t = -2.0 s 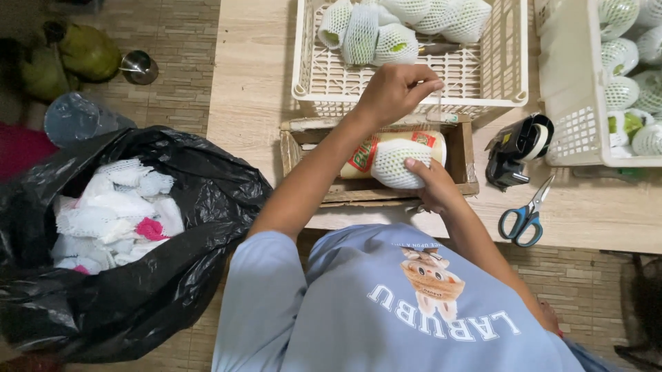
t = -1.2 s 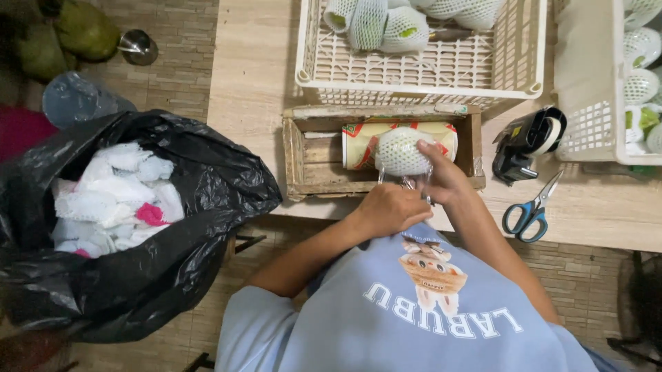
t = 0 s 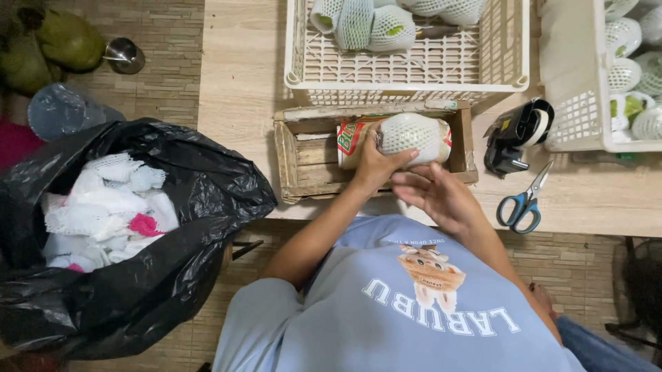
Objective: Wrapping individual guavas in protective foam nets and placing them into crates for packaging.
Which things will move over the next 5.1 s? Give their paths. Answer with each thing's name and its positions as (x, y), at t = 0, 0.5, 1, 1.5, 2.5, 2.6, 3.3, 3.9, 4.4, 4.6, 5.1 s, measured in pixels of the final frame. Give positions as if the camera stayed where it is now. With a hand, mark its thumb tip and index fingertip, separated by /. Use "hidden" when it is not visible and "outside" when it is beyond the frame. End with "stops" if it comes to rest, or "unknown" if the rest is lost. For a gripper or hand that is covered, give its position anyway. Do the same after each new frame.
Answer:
guava in white foam net: (411, 138) (402, 145) (401, 167) (406, 167) (405, 171) (405, 170) (418, 172) (387, 141) (424, 149) (440, 143) (435, 162)
blue-handled scissors: (525, 200) (525, 200) (525, 200) (527, 202) (492, 166) (487, 159) (354, 154) (532, 229) (527, 194) stops
left hand: (418, 155)/(388, 122) (415, 181)/(376, 126) (398, 157)/(396, 151) (402, 175)/(406, 154) (400, 178)/(405, 159) (401, 177)/(405, 158) (420, 179)/(414, 151) (370, 145)/(372, 123) (411, 151)/(410, 127) (438, 167)/(420, 115) (407, 147)/(405, 145)
right hand: (434, 162)/(405, 168) (420, 137)/(404, 129) (434, 198)/(441, 146) (515, 210)/(542, 213) (496, 198)/(500, 150) (492, 186)/(493, 144) (379, 162)/(374, 148) (522, 237)/(539, 234) (513, 196)/(535, 200) (462, 190)/(456, 171) (458, 174)/(439, 134)

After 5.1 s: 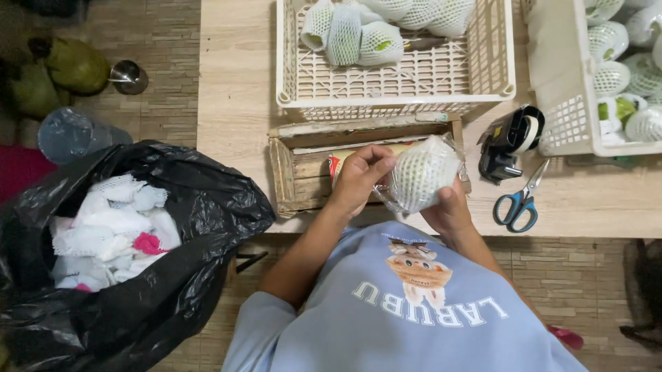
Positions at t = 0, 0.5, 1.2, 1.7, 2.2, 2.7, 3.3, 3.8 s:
guava in white foam net: (423, 175) (415, 179) (402, 182) (399, 197) (403, 201) (393, 209) (393, 208) (383, 201)
left hand: (395, 161)/(394, 159) (410, 169)/(384, 157) (383, 194)/(391, 174) (388, 173)/(379, 170) (385, 167)/(390, 163) (382, 191)/(389, 187) (383, 182)/(388, 179) (373, 163)/(375, 158)
right hand: (445, 186)/(427, 147) (407, 208)/(428, 148) (386, 209)/(403, 157) (394, 222)/(405, 171) (398, 226)/(402, 175) (392, 230)/(390, 182) (436, 186)/(384, 146) (456, 147)/(401, 130)

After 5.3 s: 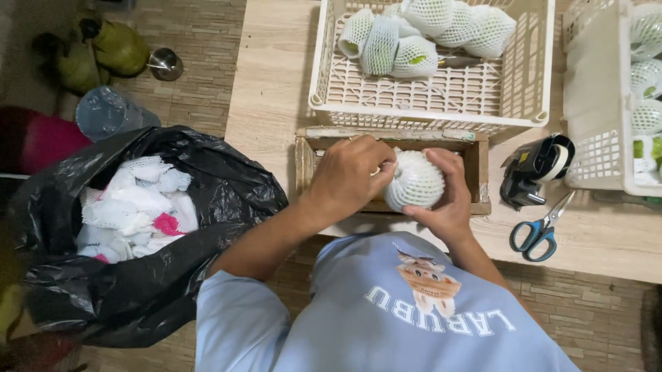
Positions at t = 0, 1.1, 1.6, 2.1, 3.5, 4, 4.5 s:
guava in white foam net: (415, 182) (555, 150) (581, 131) (583, 129) (564, 137) (546, 132) (534, 133)
left hand: (391, 163)/(389, 162) (525, 160)/(533, 144) (576, 148)/(557, 132) (575, 148)/(556, 131) (556, 167)/(544, 106) (532, 132)/(525, 102) (528, 137)/(514, 109)
right hand: (398, 210)/(430, 152) (570, 182)/(597, 169) (543, 190)/(540, 193) (528, 214)/(523, 219) (559, 160)/(561, 183) (549, 162)/(546, 178) (529, 159)/(529, 178)

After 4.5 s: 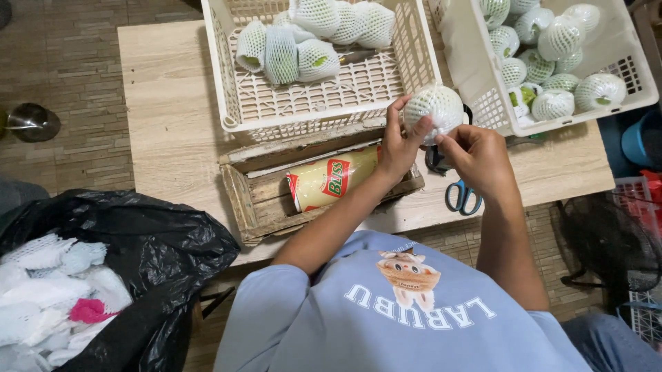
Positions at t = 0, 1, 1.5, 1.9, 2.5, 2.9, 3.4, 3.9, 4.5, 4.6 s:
guava in white foam net: (433, 114) (427, 155) (400, 173) (390, 175) (390, 183) (381, 158) (376, 201) (380, 217) (384, 210) (385, 211)
left hand: (430, 119)/(411, 96) (411, 151)/(408, 121) (380, 156)/(375, 154) (371, 159)/(367, 155) (373, 177)/(372, 178) (352, 164)/(355, 154) (360, 193)/(374, 188) (369, 212)/(387, 218) (357, 199)/(367, 192) (351, 205)/(373, 183)
right hand: (436, 137)/(441, 153) (442, 192)/(434, 115) (411, 209)/(402, 126) (401, 210)/(392, 131) (403, 213)/(381, 141) (426, 218)/(371, 134) (435, 175)/(352, 158) (408, 182)/(356, 187) (408, 185)/(354, 183) (406, 179)/(356, 181)

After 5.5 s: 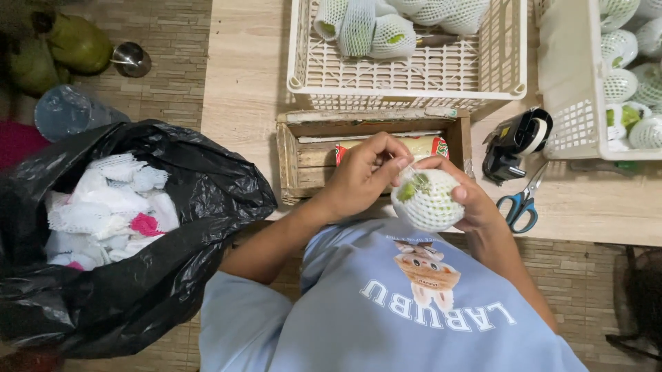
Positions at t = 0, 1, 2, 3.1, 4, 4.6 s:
guava in white foam net: (428, 198) (430, 197) (435, 184) (477, 164) (451, 152) (455, 158)
left hand: (405, 161)/(407, 160) (403, 188)/(417, 183) (420, 146)/(420, 141) (491, 136)/(500, 136) (430, 143)/(433, 139) (450, 166)/(442, 123)
right hand: (454, 192)/(410, 166) (454, 186)/(412, 166) (489, 160)/(453, 121) (509, 132)/(439, 154) (490, 156)/(450, 130) (496, 155)/(459, 120)

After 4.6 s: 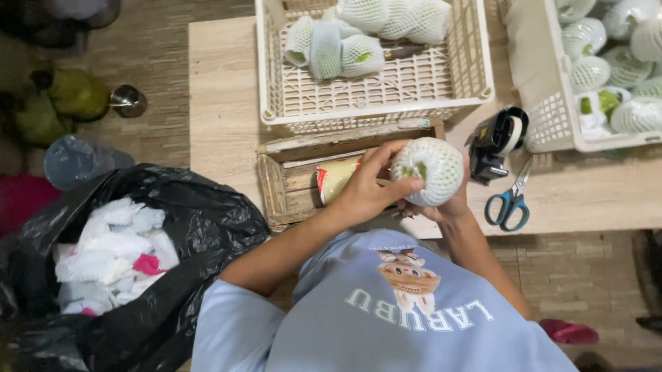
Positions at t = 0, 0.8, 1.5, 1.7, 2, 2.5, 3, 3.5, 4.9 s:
guava in white foam net: (427, 172) (524, 108) (514, 109) (517, 105) (525, 126) (508, 130) (492, 135) (491, 141) (483, 155)
left hand: (418, 184)/(406, 141) (524, 117)/(494, 99) (514, 118)/(483, 105) (514, 116)/(487, 101) (527, 147)/(499, 111) (506, 159)/(510, 100) (502, 156)/(491, 107) (497, 154)/(488, 116) (479, 148)/(473, 138)
right hand: (469, 163)/(431, 131) (500, 156)/(494, 159) (488, 187)/(478, 190) (471, 190)/(461, 194) (527, 174)/(511, 183) (507, 153)/(509, 167) (508, 148)/(503, 167) (503, 159)/(501, 169) (482, 183)/(517, 130)

